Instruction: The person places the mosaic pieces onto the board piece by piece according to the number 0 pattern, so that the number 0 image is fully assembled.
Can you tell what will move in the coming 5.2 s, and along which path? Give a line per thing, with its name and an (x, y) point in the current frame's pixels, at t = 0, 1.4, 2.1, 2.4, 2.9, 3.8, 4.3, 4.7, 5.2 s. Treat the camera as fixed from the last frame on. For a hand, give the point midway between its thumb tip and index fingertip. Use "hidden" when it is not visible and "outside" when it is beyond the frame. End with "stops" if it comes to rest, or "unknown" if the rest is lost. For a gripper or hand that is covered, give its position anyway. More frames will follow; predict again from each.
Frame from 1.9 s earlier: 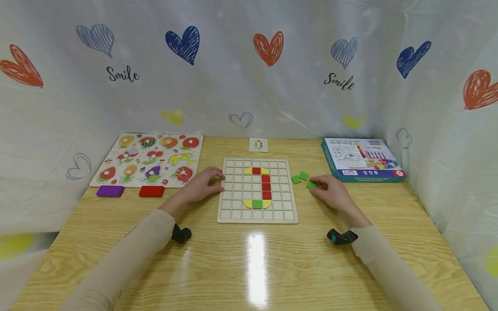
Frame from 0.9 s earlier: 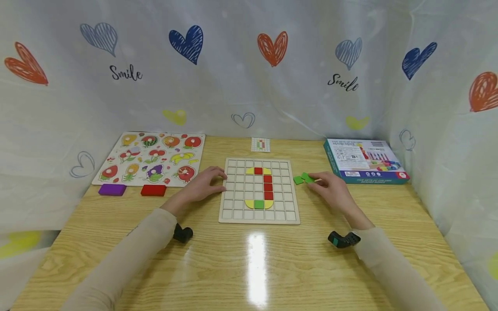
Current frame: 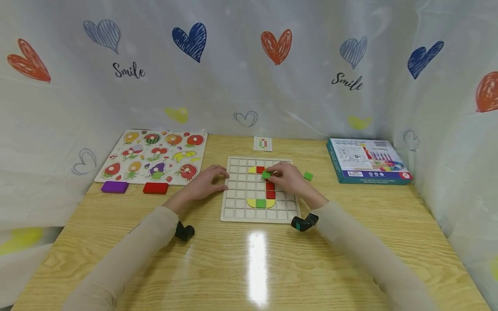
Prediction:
green square mosaic tile: (266, 175) (252, 177) stops
right hand: (265, 175) (251, 177) (273, 176) (294, 181) (319, 179) (310, 176) (311, 176) (308, 177) (310, 173)

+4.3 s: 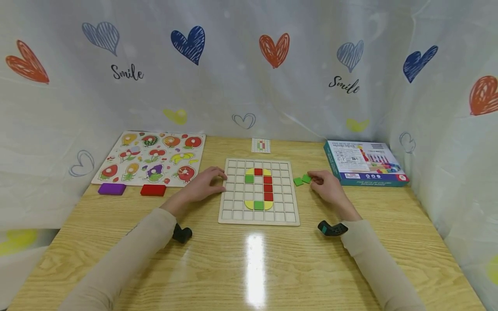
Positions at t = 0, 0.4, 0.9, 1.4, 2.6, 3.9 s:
green square mosaic tile: (307, 179) (306, 179) (308, 176) (288, 177) (250, 186) (249, 187)
right hand: (309, 178) (306, 179) (308, 175) (288, 178) (249, 187) (257, 180)

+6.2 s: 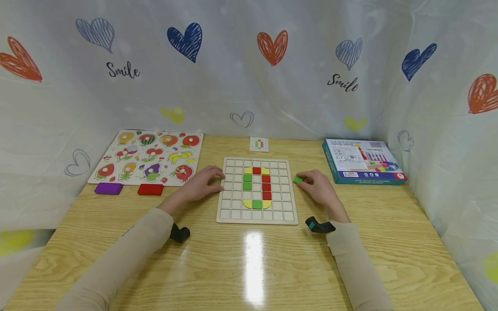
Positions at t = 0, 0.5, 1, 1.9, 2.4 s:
green square mosaic tile: (298, 180) (292, 173) (275, 186) (253, 193) (248, 195)
right hand: (296, 179) (290, 174) (274, 186) (251, 194) (247, 195)

